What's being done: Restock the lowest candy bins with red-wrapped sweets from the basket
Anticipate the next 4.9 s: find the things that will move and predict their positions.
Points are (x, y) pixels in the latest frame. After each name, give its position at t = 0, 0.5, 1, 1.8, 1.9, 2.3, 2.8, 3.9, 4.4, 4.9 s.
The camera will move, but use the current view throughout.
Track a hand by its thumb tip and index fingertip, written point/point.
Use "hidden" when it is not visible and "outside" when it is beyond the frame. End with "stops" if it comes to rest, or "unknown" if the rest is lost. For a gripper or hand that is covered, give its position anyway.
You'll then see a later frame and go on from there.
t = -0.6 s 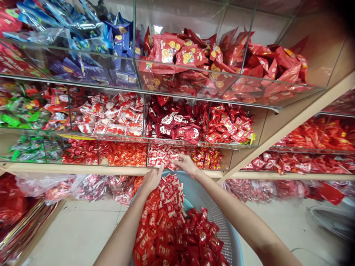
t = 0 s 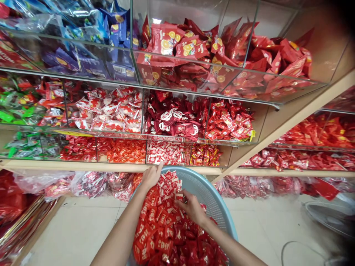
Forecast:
right hand: (177, 200)/(176, 199) (173, 207)/(172, 205) (181, 188)/(179, 191) (175, 197)/(174, 191) (175, 200)/(174, 192) (176, 199)/(174, 193) (172, 203)/(168, 197) (162, 162)/(167, 154) unknown

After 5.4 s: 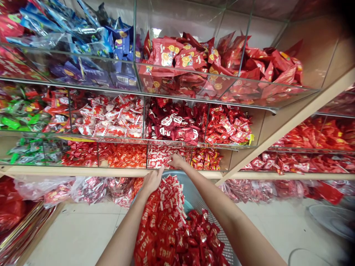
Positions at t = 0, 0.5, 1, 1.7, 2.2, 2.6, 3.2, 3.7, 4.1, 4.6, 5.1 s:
handful of red-and-white sweets: (169, 162) (169, 162) (170, 163) (180, 191) (174, 200) hidden hidden hidden hidden hidden hidden
right hand: (168, 164)/(170, 162) (169, 168)/(169, 164) (169, 163)/(169, 163) (181, 188)/(181, 191) (172, 198)/(174, 202) (172, 200)/(175, 204) (166, 187)/(163, 185) (173, 176)/(169, 169) (176, 183)/(172, 178) (170, 187)/(167, 186) (224, 213)/(228, 202)

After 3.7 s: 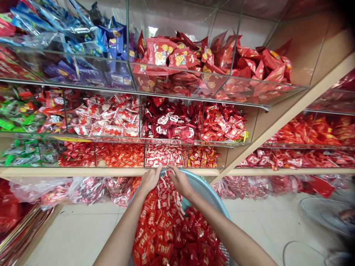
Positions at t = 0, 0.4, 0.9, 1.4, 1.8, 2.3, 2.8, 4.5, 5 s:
blue plastic basket of sweets: (178, 226) (179, 226) (179, 226) (181, 225) (185, 229) (191, 224) (189, 222) (193, 222) (193, 222)
left hand: (161, 167)/(158, 177) (161, 167)/(159, 177) (161, 167)/(159, 177) (162, 167)/(160, 175) (168, 171)/(164, 172) (164, 179)/(161, 180) (165, 181)/(162, 181) (216, 194)/(208, 199) (217, 191)/(205, 190)
right hand: (171, 174)/(166, 167) (174, 181)/(170, 176) (168, 185)/(165, 184) (220, 208)/(224, 198) (238, 227)/(237, 214) (240, 206)/(235, 194) (203, 193)/(200, 193) (216, 219)/(211, 222) outside/(219, 261)

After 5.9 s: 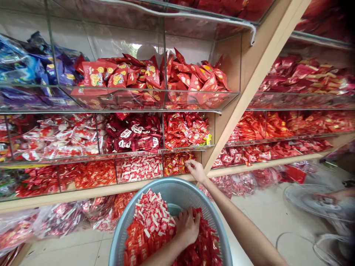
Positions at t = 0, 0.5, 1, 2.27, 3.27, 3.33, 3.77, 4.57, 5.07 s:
red-and-gold wrapped sweet: hidden hidden hidden hidden (182, 163) (182, 165) (178, 172) (177, 188) (179, 190)
left hand: (197, 216)/(195, 212) (200, 221)/(201, 216) (201, 220)/(196, 217) (199, 222)/(196, 217) (200, 220)/(196, 215) (200, 220)/(196, 215) (201, 219)/(197, 215) (195, 207)/(192, 206) (177, 194)/(178, 191)
right hand: (188, 164)/(185, 164) (182, 161)/(189, 158) (182, 163)/(186, 159) (174, 201)/(176, 204) (182, 163)/(184, 163) (181, 166)/(183, 165) (179, 174)/(179, 175) (180, 190)/(179, 192) (183, 193)/(181, 193)

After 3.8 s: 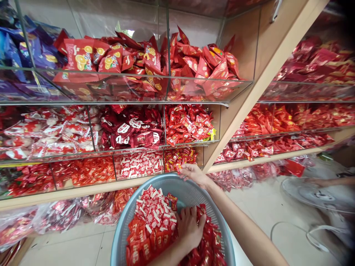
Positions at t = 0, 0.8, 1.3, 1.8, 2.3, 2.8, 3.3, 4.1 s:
red-and-gold wrapped sweet: (179, 168) (178, 184) (180, 186) (174, 191) (177, 185) (197, 176) (191, 172) (191, 172)
left hand: (203, 215)/(198, 210) (197, 202)/(193, 202) (178, 191)/(180, 188) (173, 186)/(174, 186) (176, 188)/(176, 185) (167, 187)/(170, 186) (169, 191)/(175, 190) (134, 190)/(134, 189)
right hand: (180, 171)/(180, 172) (182, 187)/(181, 188) (184, 189)/(182, 190) (178, 192)/(178, 194) (182, 189)/(183, 193) (205, 180)/(200, 176) (200, 179)/(197, 170) (182, 163)/(187, 159)

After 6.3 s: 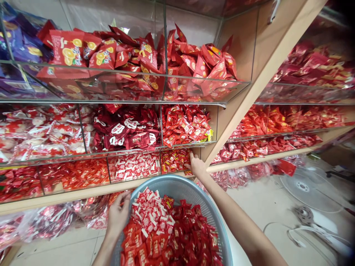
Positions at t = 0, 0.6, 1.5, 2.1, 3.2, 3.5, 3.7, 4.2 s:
small bunch of red-and-gold sweets: hidden hidden (186, 161) (169, 195) (172, 198) (169, 197) (168, 199) (165, 201)
right hand: (187, 164)/(191, 153) (189, 162)/(186, 154) (185, 159)/(186, 158) (171, 193)/(174, 194) (175, 198)/(175, 195) (173, 197)/(171, 193) (172, 195)/(170, 193) (165, 197)/(167, 198)

